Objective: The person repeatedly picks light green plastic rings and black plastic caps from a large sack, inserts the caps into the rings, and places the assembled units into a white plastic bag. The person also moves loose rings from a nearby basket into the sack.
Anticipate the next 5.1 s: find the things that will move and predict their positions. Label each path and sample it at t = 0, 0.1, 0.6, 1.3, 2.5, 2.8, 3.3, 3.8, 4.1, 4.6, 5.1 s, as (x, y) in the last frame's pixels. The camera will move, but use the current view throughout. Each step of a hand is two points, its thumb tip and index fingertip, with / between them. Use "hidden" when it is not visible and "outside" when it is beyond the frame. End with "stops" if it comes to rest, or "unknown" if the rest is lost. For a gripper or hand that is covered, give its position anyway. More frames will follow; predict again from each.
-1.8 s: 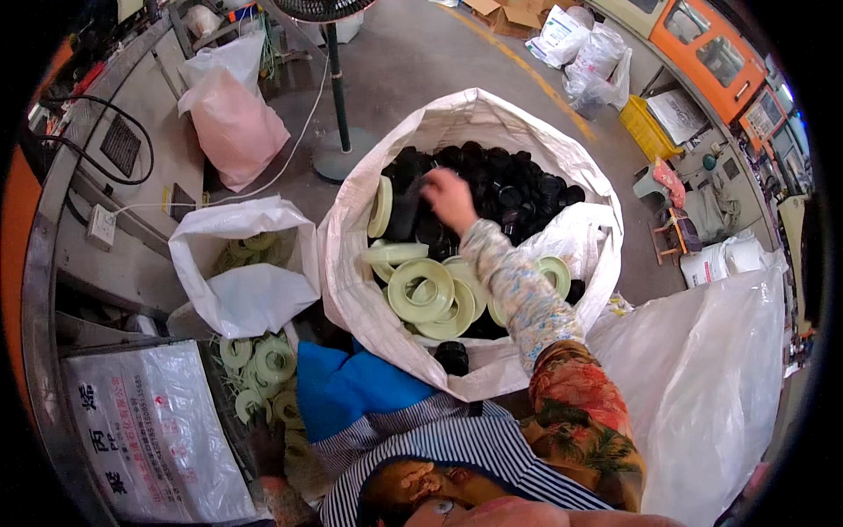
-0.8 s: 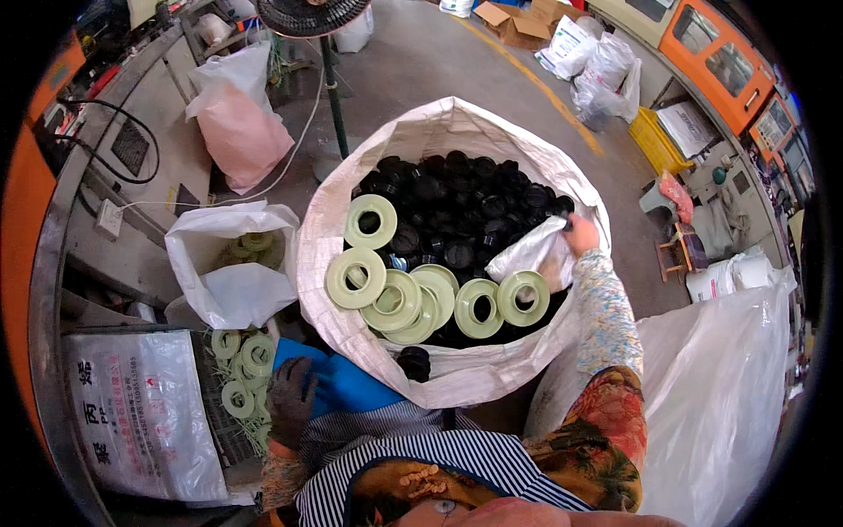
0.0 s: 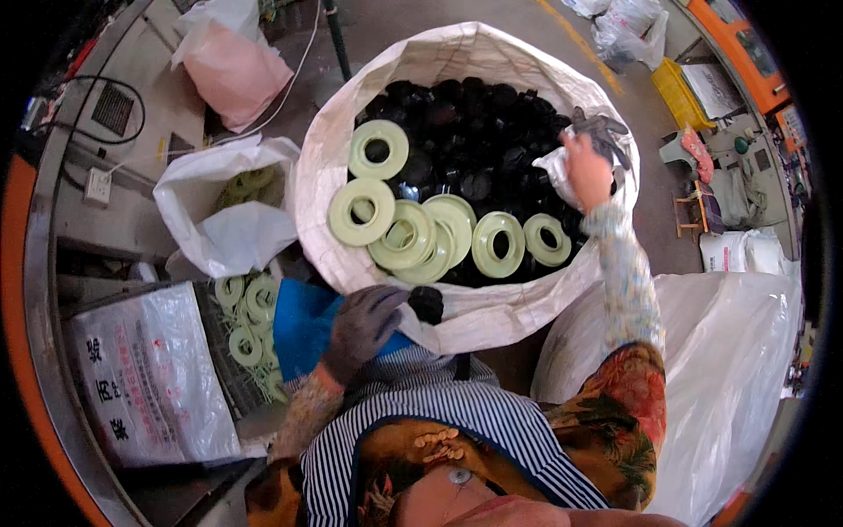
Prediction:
light green plastic ring: (423, 250) (423, 250) (423, 250) (400, 305) (343, 362) (333, 378) (353, 347) (392, 343) (398, 343) (759, 360) hidden
light green plastic ring: (361, 211) (361, 211) (361, 211) (361, 211) (361, 211) (361, 211) (361, 211) (361, 211) (361, 211) (361, 211) (371, 191)
black plastic cap: (425, 304) (425, 304) (445, 299) (416, 285) (361, 372) (365, 370) (363, 368) (402, 364) (410, 359) hidden hidden
left hand: (400, 319)/(402, 294) (420, 316)/(425, 288) (410, 278)/(406, 254) (374, 300)/(378, 291) (340, 371)/(330, 319) (344, 386)/(324, 353) (358, 374)/(330, 319) (381, 355)/(379, 310) (399, 359)/(388, 314) (393, 303)/(391, 276) (388, 243)/(370, 209)
right hand: (568, 156)/(565, 139) (502, 238)/(507, 230) (461, 293)/(457, 269) (438, 274)/(418, 256) (389, 370)/(354, 337) (402, 362)/(350, 347) (388, 364)/(377, 307) (415, 361)/(410, 317) (420, 358)/(418, 310) (712, 363)/(713, 293) (441, 304)/(421, 281)

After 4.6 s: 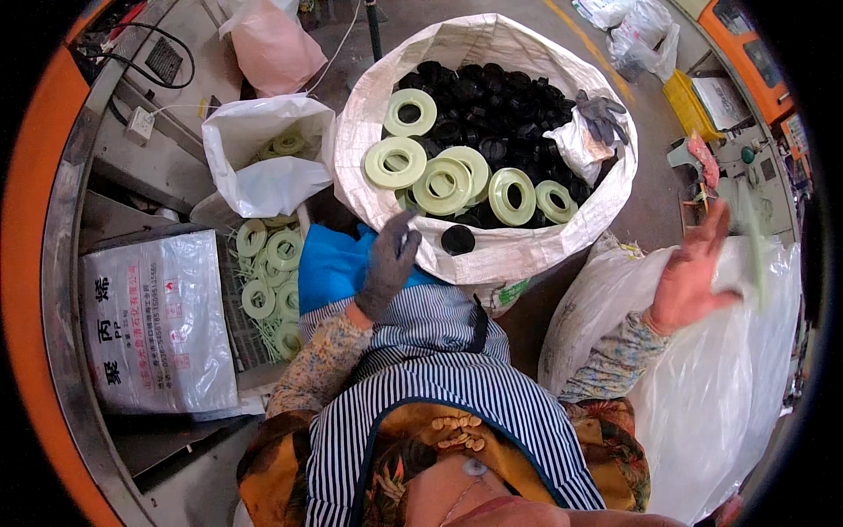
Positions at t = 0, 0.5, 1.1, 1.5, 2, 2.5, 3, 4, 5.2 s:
light green plastic ring: (395, 162) (397, 145) (407, 126) (415, 148) (427, 165) (448, 191) (451, 190) (432, 207) hidden
black plastic cap: (457, 240) (451, 242) (465, 239) (459, 242) (455, 175) (464, 207) (466, 204) (444, 218) hidden
left hand: (414, 235)/(412, 211) (408, 194)/(395, 162) (397, 145)/(395, 121) (413, 153)/(383, 126) (416, 165)/(403, 146) (433, 213)/(420, 177) (442, 206)/(429, 176) (414, 220)/(409, 188) (421, 203)/(403, 198)
right hand: (710, 251)/(695, 196) (455, 253)/(437, 229) (466, 256)/(470, 220) (463, 259)/(462, 252) (442, 202)/(473, 146) (455, 234)/(469, 177) (470, 227)/(459, 180) (433, 250)/(454, 186) (490, 158)/(483, 148)

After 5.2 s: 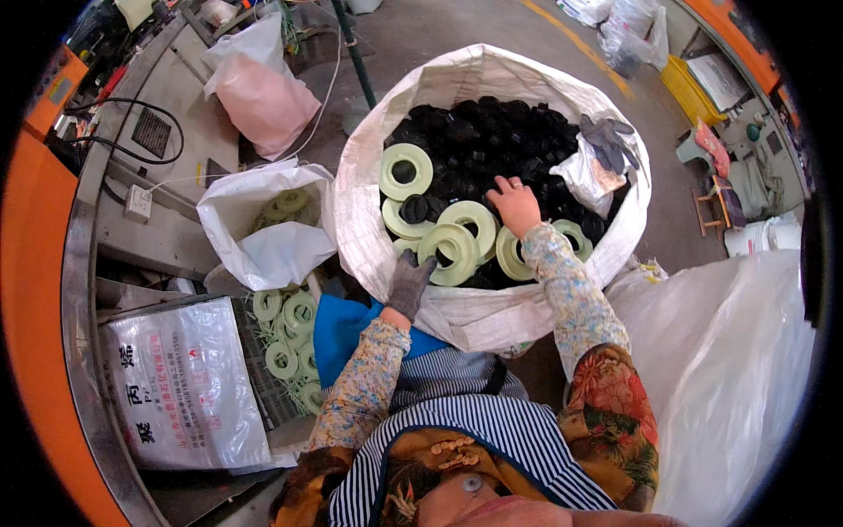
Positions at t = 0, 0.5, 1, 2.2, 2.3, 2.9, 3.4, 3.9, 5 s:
light green plastic ring: (448, 253) (448, 250) (445, 267) (511, 281) (560, 257) hidden hidden hidden hidden
light green plastic ring: (466, 229) (466, 229) (466, 229) (466, 229) (466, 229) (473, 220) (455, 210) (454, 276) hidden
black plastic cap: (498, 199) (490, 196) (465, 276) (512, 284) (560, 259) hidden hidden hidden hidden
black plastic cap: hidden hidden hidden hidden hidden (456, 266) (504, 268) (468, 287) hidden
left hand: (434, 258)/(416, 251) (428, 253)/(430, 242) (439, 289)/(426, 254) (431, 310)/(419, 286) (443, 290)/(427, 262) (457, 225)/(437, 220) (465, 230)/(458, 199) (453, 290)/(435, 248) (404, 233)/(380, 215)
right hand: (500, 203)/(492, 192) (495, 215)/(499, 199) (471, 302)/(470, 283) (537, 285)/(514, 276) (590, 268)/(569, 254) (454, 285)/(450, 279) (500, 282)/(510, 276) (463, 314)/(475, 262) (537, 213)/(519, 191)

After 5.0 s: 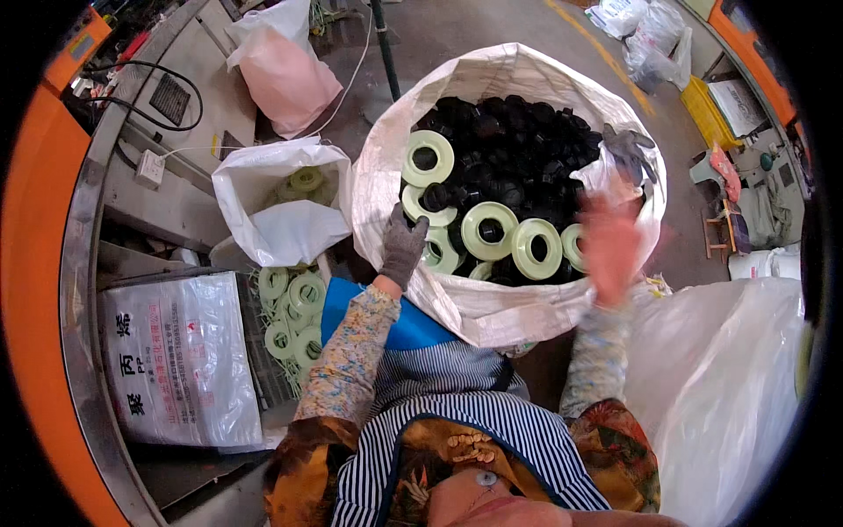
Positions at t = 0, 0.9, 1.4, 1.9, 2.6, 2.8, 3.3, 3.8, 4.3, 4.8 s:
light green plastic ring: (428, 203) (457, 237) (488, 271) (508, 293) (630, 250) hidden hidden hidden hidden hidden
light green plastic ring: (436, 250) (436, 250) (436, 250) (436, 250) (436, 250) (441, 246) (441, 246) (443, 244) (437, 232) (478, 272)
black plastic cap: hidden (473, 245) (494, 270) (499, 279) (629, 246) hidden hidden hidden hidden hidden
black plastic cap: hidden hidden hidden hidden hidden hidden (473, 235) (525, 249) (533, 276) (485, 277)
left hand: (425, 221)/(402, 201) (446, 263)/(437, 227) (457, 290)/(460, 252) (483, 293)/(487, 262) (439, 240)/(432, 208) (438, 242)/(440, 215) (439, 243)/(437, 222) (460, 265)/(449, 228) (456, 242)/(444, 209) (449, 290)/(467, 253)
right hand: (565, 215)/(549, 192) (468, 269)/(483, 246) (483, 299)/(490, 251) (528, 265)/(505, 255) (655, 281)/(638, 253) (639, 255)/(624, 210) (484, 249)/(481, 241) (519, 264)/(527, 262) (520, 291)/(541, 266) (474, 300)/(492, 253)

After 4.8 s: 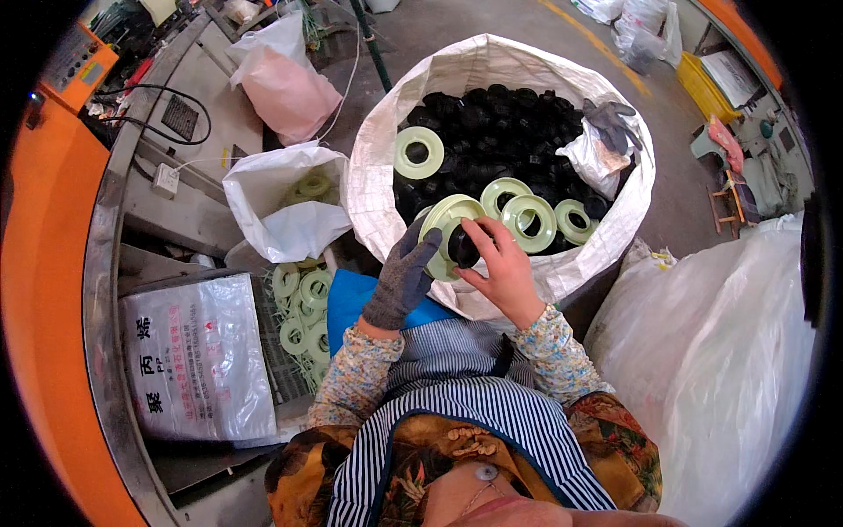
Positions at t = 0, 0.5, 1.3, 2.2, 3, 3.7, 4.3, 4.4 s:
light green plastic ring: (452, 236) (457, 238) (460, 247) (468, 246) (551, 229) hidden hidden hidden
black plastic cap: (465, 245) (471, 246) (483, 249) (485, 257) (551, 228) hidden hidden hidden
black plastic cap: hidden hidden hidden hidden hidden (459, 216) (457, 227) (463, 234)
left hand: (437, 264)/(445, 224) (439, 258)/(456, 229) (455, 258)/(454, 237) (458, 271)/(471, 239) (446, 258)/(437, 230) (433, 230)/(417, 211) (441, 249)/(439, 220) (448, 250)/(438, 215)
right hand: (460, 270)/(467, 220) (465, 270)/(475, 222) (476, 269)/(492, 223) (475, 285)/(484, 231) (590, 232)/(569, 218) (464, 226)/(461, 220) (469, 245)/(472, 240) (472, 253)/(473, 248)

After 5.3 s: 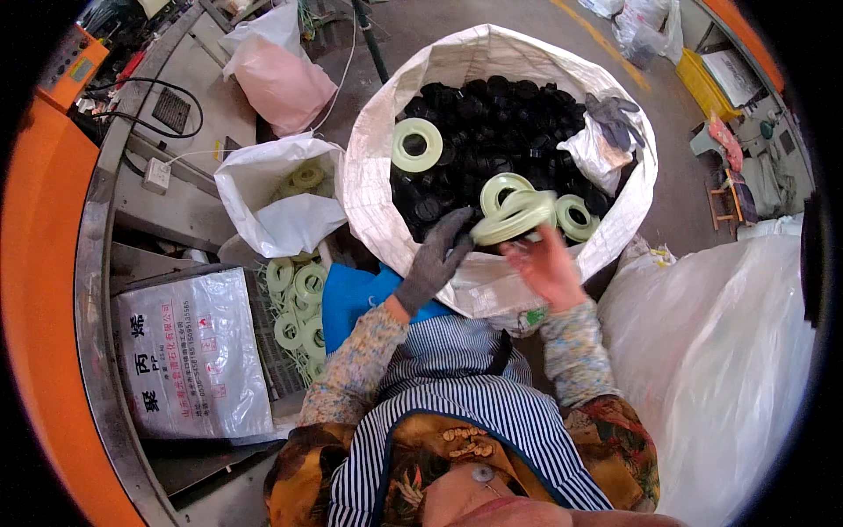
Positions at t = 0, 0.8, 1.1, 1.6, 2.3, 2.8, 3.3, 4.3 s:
light green plastic ring: (415, 145) (402, 146) (421, 187) (443, 217) (455, 225) (470, 227) (801, 207) hidden
light green plastic ring: (525, 217) (525, 217) (525, 217) (525, 217) (525, 217) (525, 217) (525, 217) (446, 219)
black plastic cap: hidden (462, 151) (436, 182) (461, 220) (470, 229) (479, 244) hidden hidden
left hand: (465, 247)/(459, 214) (415, 160)/(409, 139) (390, 180)/(417, 170) (437, 242)/(424, 193) (437, 217)/(445, 187) (453, 229)/(462, 198) (468, 235)/(465, 218) (466, 246)/(454, 204)
right hand: (551, 219)/(528, 210) (461, 167)/(462, 157) (432, 208)/(441, 196) (476, 240)/(445, 212) (460, 259)/(473, 201) (483, 230)/(471, 221) (780, 268)/(759, 195) (481, 226)/(477, 209)

